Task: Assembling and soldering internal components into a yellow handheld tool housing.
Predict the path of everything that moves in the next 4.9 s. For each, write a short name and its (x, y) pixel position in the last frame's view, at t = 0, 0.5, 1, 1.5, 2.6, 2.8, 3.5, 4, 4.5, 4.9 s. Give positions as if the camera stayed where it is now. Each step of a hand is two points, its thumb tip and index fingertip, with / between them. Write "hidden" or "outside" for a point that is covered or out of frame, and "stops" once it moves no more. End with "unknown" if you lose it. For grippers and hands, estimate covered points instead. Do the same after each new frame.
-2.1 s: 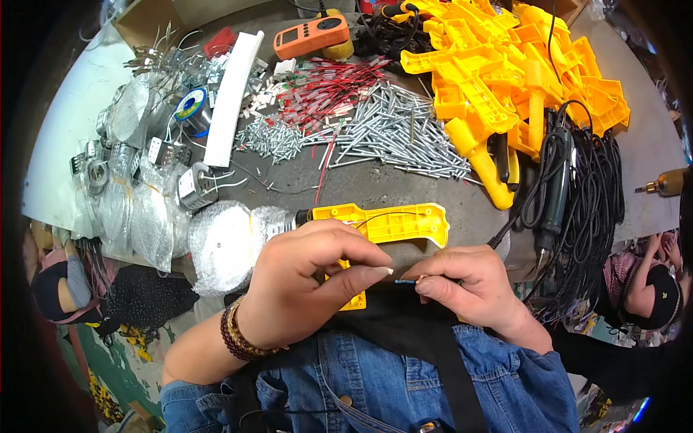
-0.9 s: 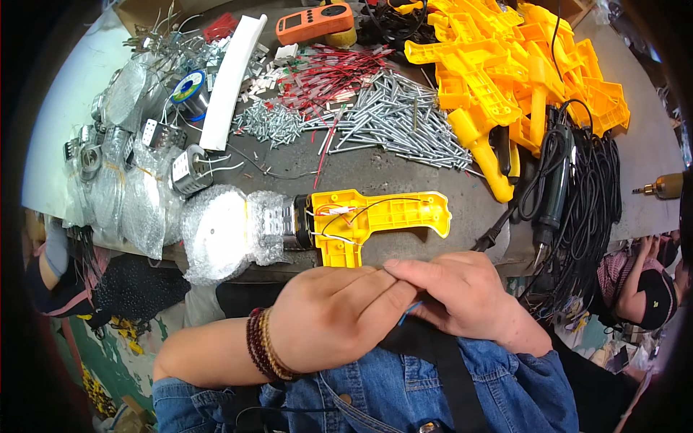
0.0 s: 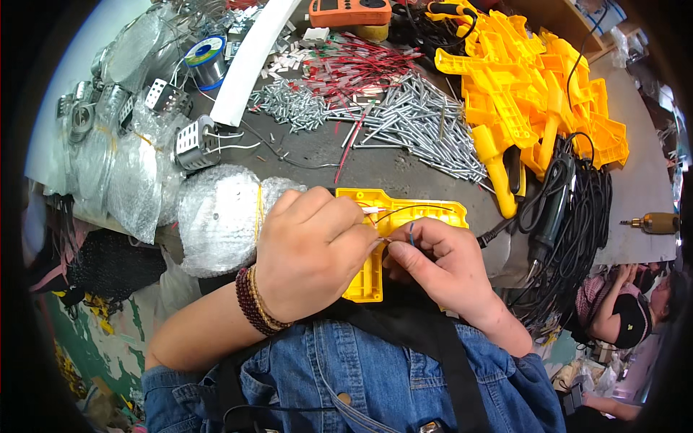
black power cord: (491, 234) (490, 231) (492, 222) (485, 225) (507, 238) (501, 241) (536, 231) (516, 228) (523, 216) (524, 216)
left hand: (364, 249)/(368, 236) (364, 246)/(370, 235) (368, 251)/(372, 245) (368, 253)/(373, 243) (366, 217)/(369, 198) (378, 214)/(379, 210) (412, 222)/(410, 213) (408, 222)/(407, 211) (411, 220)/(415, 211) (418, 223)/(423, 216)
right hand: (392, 250)/(390, 248) (397, 245)/(395, 241) (402, 250)/(408, 239) (401, 264)/(399, 251) (408, 265)/(418, 245) (404, 282)/(408, 260) (433, 237)/(432, 226) (420, 232)/(420, 228) (437, 227)/(440, 209) (437, 200)/(448, 220)

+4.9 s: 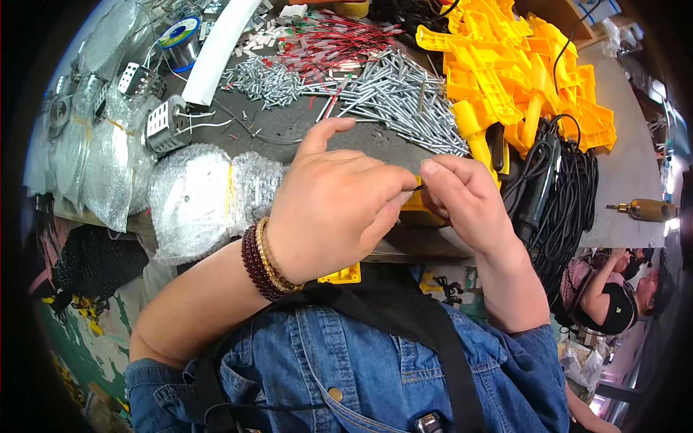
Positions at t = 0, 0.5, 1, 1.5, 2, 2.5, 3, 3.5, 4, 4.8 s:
black power cord: (509, 191) (501, 184) (503, 163) (439, 210) (432, 209) (431, 206) (430, 203) (438, 213) hidden hidden
left hand: (396, 198)/(402, 190) (396, 203)/(401, 195) (395, 203)/(402, 194) (399, 200)/(404, 193) (405, 207)/(409, 200) (410, 211)/(412, 207) (406, 211)/(410, 203) (403, 209)/(406, 198) unknown
right hand: (416, 175)/(428, 196) (417, 184)/(430, 178) (428, 181)/(442, 204) (475, 249)/(483, 250) (378, 78)/(385, 81) (276, 41)/(279, 34) (456, 135)/(454, 118) (457, 195)/(461, 181) (445, 197)/(454, 183) (420, 211)/(417, 195)

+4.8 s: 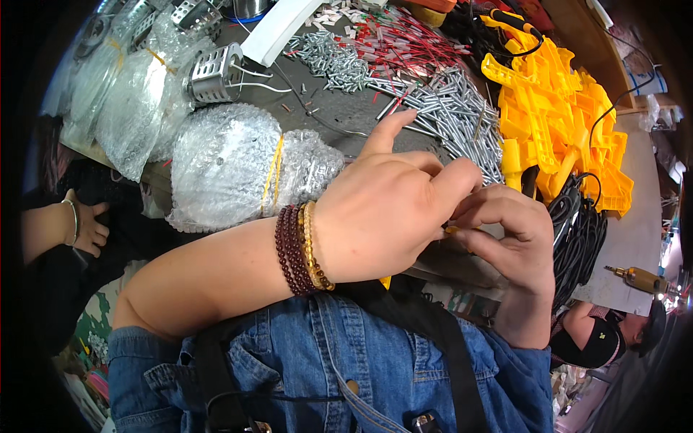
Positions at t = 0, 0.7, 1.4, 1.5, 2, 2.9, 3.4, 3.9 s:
yellow tool housing with bubble-wrapped head: (386, 283) (386, 283) (386, 283) (386, 283) (373, 206) (388, 209) stops
black power cord: hidden hidden hidden hidden (474, 261) (493, 239) stops
black and yellow soldering iron: (506, 17) (506, 17) (506, 17) (506, 17) (506, 17) (530, 21) (542, 167) (530, 161)
strand of solder wire: (307, 113) (307, 113) (307, 113) (307, 113) (307, 113) (604, 21) (448, 188) (444, 173)
left hand: (432, 222)/(468, 187) (450, 222)/(436, 217) (431, 236)/(464, 203) (375, 246)/(435, 146) (301, 230)/(337, 146) (528, 32)/(512, 1) (392, 180)/(399, 170) (394, 166)/(405, 161)
right hand: (460, 236)/(464, 220) (470, 208)/(475, 205) (481, 230)/(483, 228) (481, 249)/(493, 235) (481, 265)/(494, 249) (529, 22)/(532, 16) (582, 157)/(565, 142) (575, 158)/(558, 138)

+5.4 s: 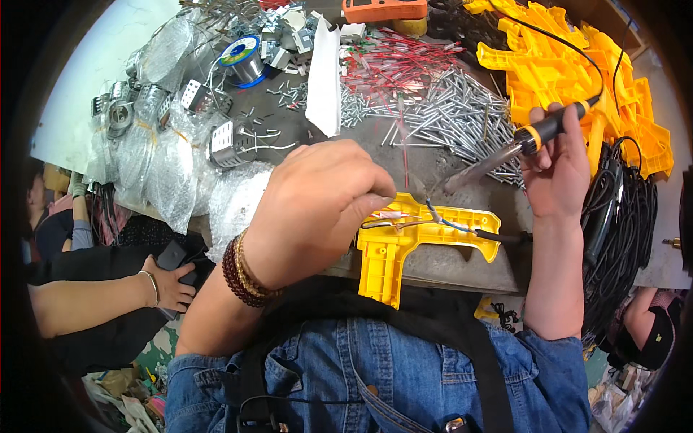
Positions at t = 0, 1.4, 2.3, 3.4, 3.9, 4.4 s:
black and yellow soldering iron: (528, 140) (556, 146) (482, 174) (524, 166) outside (454, 2)
strand of solder wire: (398, 199) (375, 214) (378, 220) (378, 176) (287, 150) (287, 150)
left hand: (370, 193)/(378, 186) (348, 215)/(363, 197) (361, 225)/(374, 203) (346, 185)/(366, 154) (336, 270)/(333, 183) (362, 266)/(363, 228)
right hand: (575, 112)/(551, 105) (613, 130)/(587, 112) (641, 138)/(598, 93) (655, 141)/(615, 96) (620, 36)/(602, 19) (499, 9)/outside

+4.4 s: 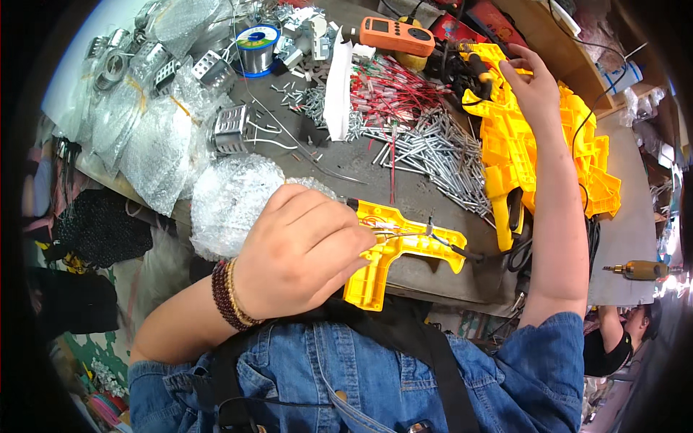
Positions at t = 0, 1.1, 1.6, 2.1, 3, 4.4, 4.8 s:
yellow tool housing with bubble-wrapped head: (381, 236) (384, 237) (385, 238) (387, 238) (387, 237) (372, 225) (394, 209)
black power cord: (485, 259) (479, 256) (460, 251) (459, 252) (455, 250) (491, 237) (491, 237)
left hand: (352, 271)/(365, 236) (364, 262)/(368, 251) (368, 263)/(364, 254) (367, 260)/(365, 251) (365, 257)/(365, 249) (298, 254)/(339, 192) (322, 239)/(349, 178)
right hand: (499, 66)/(501, 50) (439, 265)/(446, 249) (422, 262)/(424, 249) (422, 259)/(422, 245) (417, 255)/(420, 245) (368, 271)/(369, 256) (526, 291)/(560, 266)

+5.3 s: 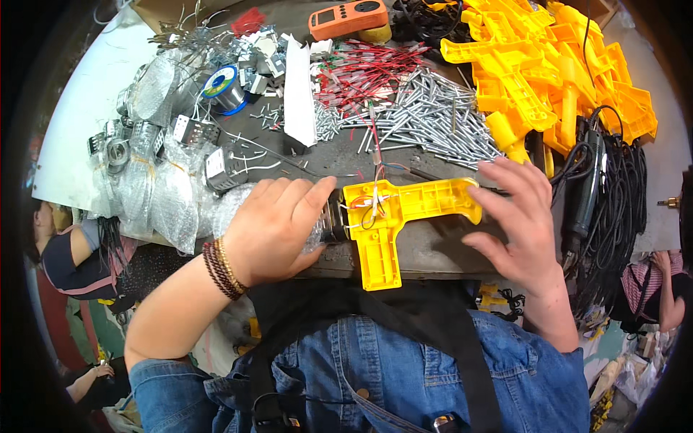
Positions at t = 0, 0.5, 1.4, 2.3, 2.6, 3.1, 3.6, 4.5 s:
perforated metal part with white leads: hidden hidden hidden outside (628, 174) (426, 315) (403, 306) hidden
left hand: (311, 250)/(326, 184) (355, 211)/(357, 196) (353, 197)/(346, 194) (350, 202)/(336, 179) (395, 226)/(394, 173) (353, 324)/(353, 314) (331, 301)/(339, 293) (324, 265)/(320, 190)
right hand: (467, 235)/(477, 190) (401, 215)/(393, 197) (335, 59)/(340, 48) outside (626, 250)/(597, 101) (440, 336)/(413, 316) (428, 317)/(395, 303) (495, 239)/(468, 217)

